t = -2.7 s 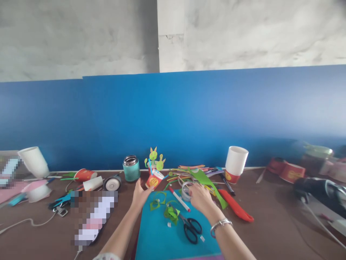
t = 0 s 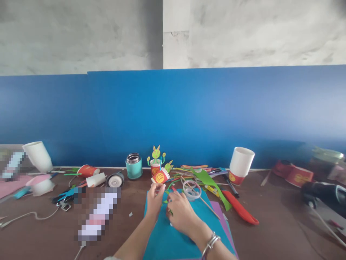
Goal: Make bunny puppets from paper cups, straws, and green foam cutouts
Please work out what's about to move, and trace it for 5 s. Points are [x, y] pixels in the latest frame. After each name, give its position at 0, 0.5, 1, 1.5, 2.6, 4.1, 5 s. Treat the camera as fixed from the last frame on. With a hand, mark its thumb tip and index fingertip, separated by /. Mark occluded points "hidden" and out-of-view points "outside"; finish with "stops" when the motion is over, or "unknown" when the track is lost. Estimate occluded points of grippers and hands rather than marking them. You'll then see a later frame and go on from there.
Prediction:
left hand: [164, 185]/[164, 187] [164, 186]/[164, 188] [171, 189]/[171, 194] [172, 190]/[170, 194] [174, 191]/[173, 197] [172, 191]/[171, 196] [171, 189]/[169, 195]
right hand: [170, 210]/[169, 210] [172, 213]/[171, 216] [176, 192]/[174, 200] [175, 191]/[172, 198] [175, 187]/[177, 196] [182, 188]/[180, 193] [181, 188]/[178, 189]

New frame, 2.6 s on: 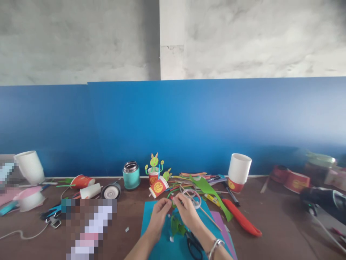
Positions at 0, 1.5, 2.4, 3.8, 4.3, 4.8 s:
yellow glue stick: [211, 199] [211, 199] [211, 199] [189, 199] [198, 190] [205, 196]
left hand: [173, 201]/[172, 208] [171, 201]/[170, 206] [170, 199]/[168, 205] [175, 211]/[179, 213] [174, 210]/[177, 212] [171, 200]/[170, 205]
right hand: [174, 196]/[177, 206] [182, 198]/[179, 204] [180, 197]/[177, 199] [190, 204]/[187, 204] [200, 195]/[196, 192] [193, 201]/[190, 199]

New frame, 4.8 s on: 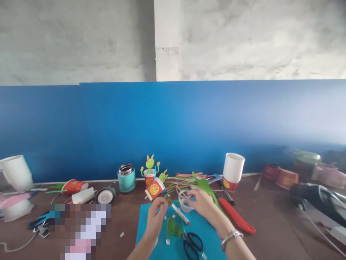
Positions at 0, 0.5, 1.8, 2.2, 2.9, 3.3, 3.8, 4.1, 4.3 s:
red paper cup bunny puppet: [155, 188] [155, 188] [170, 206] [172, 209] [173, 210] [173, 210] [175, 211] [173, 206] [149, 187]
yellow glue stick: [201, 196] [209, 202] stops
left hand: [167, 202]/[167, 207] [167, 202]/[166, 198] unknown
right hand: [189, 201]/[187, 200] [181, 208]/[176, 208] [192, 180]/[190, 183] [188, 183]/[187, 184] [187, 184]/[189, 187] [187, 184]/[190, 179] [187, 185]/[187, 189] [185, 183]/[187, 174] [193, 178]/[195, 168]

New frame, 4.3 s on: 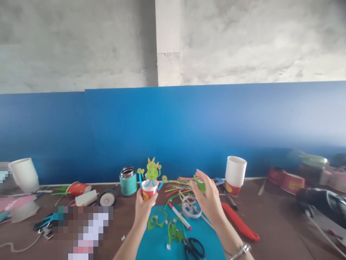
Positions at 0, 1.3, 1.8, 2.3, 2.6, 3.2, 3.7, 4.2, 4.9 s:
red paper cup bunny puppet: [150, 190] hidden [139, 189] stops
red paper cup: hidden hidden hidden hidden hidden [235, 162] [234, 157] [176, 200] [159, 215]
black-handled scissors: [191, 246] [191, 246] [191, 246] [191, 246] [191, 246] [191, 246] [191, 246] [191, 246] [180, 236]
right hand: [194, 182]/[196, 171] [197, 190]/[192, 191] [196, 213]/[188, 213] unknown

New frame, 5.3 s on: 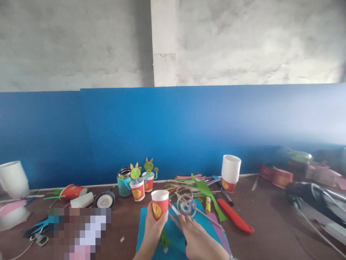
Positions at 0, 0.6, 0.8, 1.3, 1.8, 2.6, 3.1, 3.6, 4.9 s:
red paper cup: [159, 204] [166, 209] [169, 211] [155, 203] [156, 204] [159, 206] [161, 206] [161, 206] [169, 211]
black-handled scissors: [177, 225] [181, 217] [184, 213] [175, 230] [174, 231] [176, 234] [175, 236] [175, 233] [185, 207]
right hand: [192, 246]/[175, 217] [179, 225]/[182, 196] [182, 217]/[184, 192] [178, 240]/[167, 208] [178, 245]/[165, 213] [182, 241]/[166, 215] [178, 239]/[166, 216] [177, 236]/[166, 214] [181, 205]/[182, 186]

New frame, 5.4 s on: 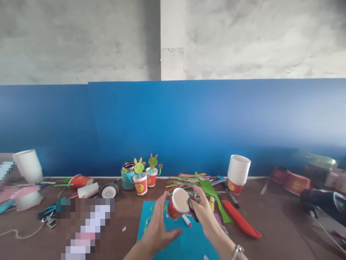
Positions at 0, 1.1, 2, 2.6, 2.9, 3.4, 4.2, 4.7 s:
red paper cup: [178, 204] [159, 199] [172, 208] [175, 219] [175, 221] [175, 223] [170, 215] [163, 200]
black-handled scissors: [192, 205] [175, 233] [178, 246] stops
thin wooden stick: [212, 218] [212, 218] [210, 179] [186, 192] [185, 195] [184, 200] [174, 216] [166, 201]
left hand: [178, 227]/[167, 194] [166, 205]/[154, 190] [169, 216]/[166, 196] [172, 220]/[171, 202] [172, 219]/[170, 203] [174, 221]/[171, 206] [173, 216]/[169, 200] [163, 208]/[158, 193]
right hand: [188, 200]/[192, 185] [179, 248]/[171, 224] [204, 181]/[200, 186] [181, 195]/[181, 204] [180, 201]/[180, 210] [178, 203]/[179, 211] [179, 219]/[171, 201] [173, 225]/[177, 243]

